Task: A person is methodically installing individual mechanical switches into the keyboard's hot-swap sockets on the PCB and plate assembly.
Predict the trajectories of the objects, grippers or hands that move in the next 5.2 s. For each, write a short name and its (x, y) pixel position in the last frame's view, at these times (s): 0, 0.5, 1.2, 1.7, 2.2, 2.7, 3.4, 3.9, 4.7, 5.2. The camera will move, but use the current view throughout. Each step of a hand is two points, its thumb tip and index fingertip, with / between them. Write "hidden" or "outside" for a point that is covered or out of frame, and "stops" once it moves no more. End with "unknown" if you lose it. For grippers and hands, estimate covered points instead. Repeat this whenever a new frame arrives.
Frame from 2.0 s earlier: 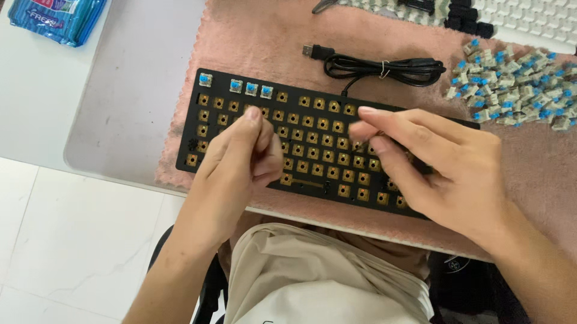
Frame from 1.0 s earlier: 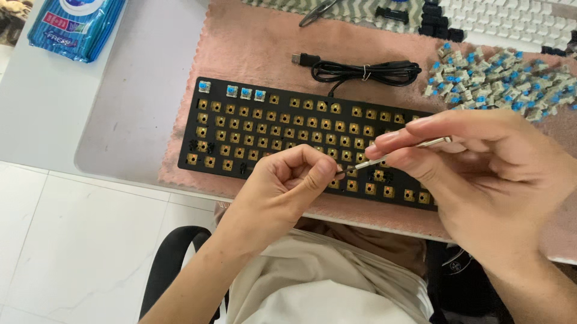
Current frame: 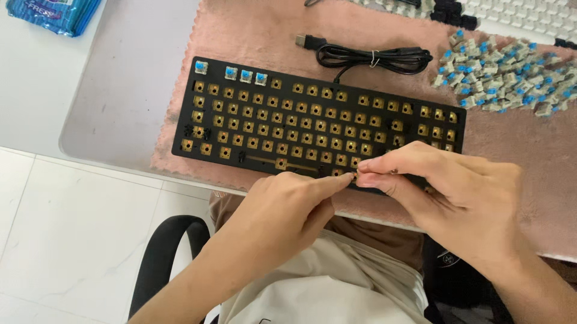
small silver precision screwdriver: (388, 173) hidden hidden (378, 180) (378, 189) hidden hidden hidden hidden hidden
left hand: (322, 199)/(353, 181) (318, 187)/(342, 171) (182, 118)/(209, 98) (194, 94)/(186, 106) (245, 133)/(245, 125) (319, 174)/(329, 171) (299, 163)/(301, 164) (222, 128)/(228, 138) (193, 121)/(200, 123) (218, 133)/(202, 135)
right hand: (370, 173)/(367, 166) (349, 185)/(360, 166) (366, 175)/(357, 163) (350, 184)/(369, 174) (362, 193)/(358, 178) (364, 183)/(349, 174) (337, 192)/(387, 203) (375, 193)/(382, 187) (379, 196)/(398, 203) (356, 196)/(379, 202)

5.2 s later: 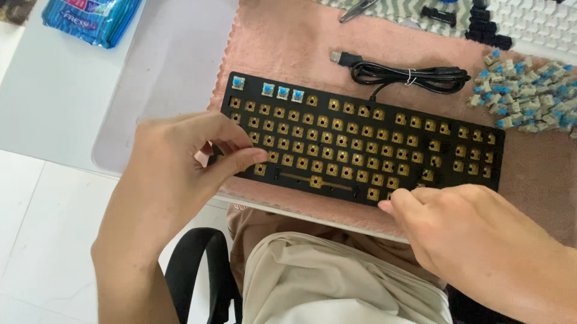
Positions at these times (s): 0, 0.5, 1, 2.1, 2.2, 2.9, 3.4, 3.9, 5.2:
small silver precision screwdriver: hidden hidden (400, 81) hidden hidden hidden hidden hidden outside
left hand: (263, 154)/(247, 156) (319, 165)/(312, 167) (344, 137)/(339, 137) (277, 153)/(316, 133) (275, 158)/(314, 140) (260, 170)/(283, 150) (204, 176)/(228, 155) (192, 160)/(206, 139) (174, 91)/(182, 82)
right hand: (390, 218)/(414, 225) (382, 140)/(365, 133) (370, 111)/(359, 123) (341, 101)/(357, 132) (336, 108)/(356, 134) (343, 120)/(359, 143) (358, 123)/(348, 136) (341, 124)/(361, 146) outside

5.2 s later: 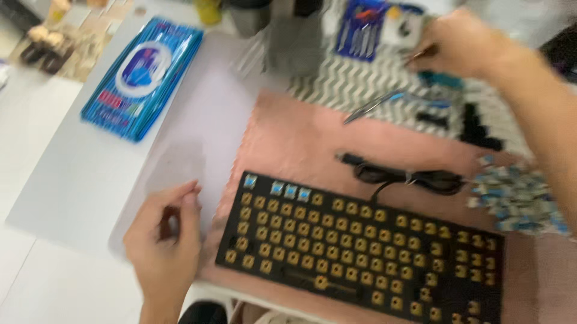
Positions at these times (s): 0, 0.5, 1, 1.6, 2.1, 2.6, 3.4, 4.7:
small silver precision screwdriver: (418, 56) (397, 64) (364, 78) (236, 220) (251, 206) (255, 197) hidden hidden
left hand: (186, 195)/(195, 186) (178, 184)/(184, 176) (193, 199)/(202, 190) (227, 227)/(239, 218) (220, 233)/(228, 226) (226, 241)/(231, 234) (223, 235)/(240, 223) (188, 217)/(205, 205)

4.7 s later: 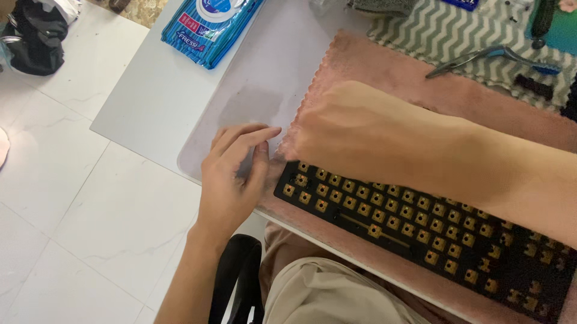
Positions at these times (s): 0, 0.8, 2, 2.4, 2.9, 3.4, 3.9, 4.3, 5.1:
small silver precision screwdriver: hidden hidden (487, 25) (336, 141) (307, 169) hidden hidden hidden hidden
left hand: (261, 144)/(279, 134) (253, 137)/(264, 124) (275, 131)/(279, 118) (294, 158)/(301, 149) (261, 165)/(269, 162) (269, 183)/(277, 180) (274, 183)/(278, 181) (274, 201)/(297, 192) (280, 202)/(290, 203)
right hand: (314, 134)/(329, 160) outside (467, 37)/(464, 34) (309, 143)/(313, 157) (291, 182)/(268, 166) (298, 182)/(317, 189) (310, 174)/(310, 195) (317, 183)/(315, 192) (296, 176)/(337, 204)

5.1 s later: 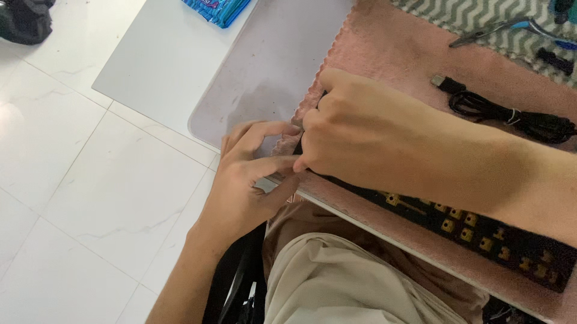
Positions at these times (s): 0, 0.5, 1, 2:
left hand: (297, 168)/(309, 169) (301, 166)/(310, 162) (293, 176)/(299, 169) (475, 80)/(465, 77)
right hand: (316, 141)/(359, 170) (342, 128)/(369, 168) (319, 145)/(340, 186) outside/(549, 10)

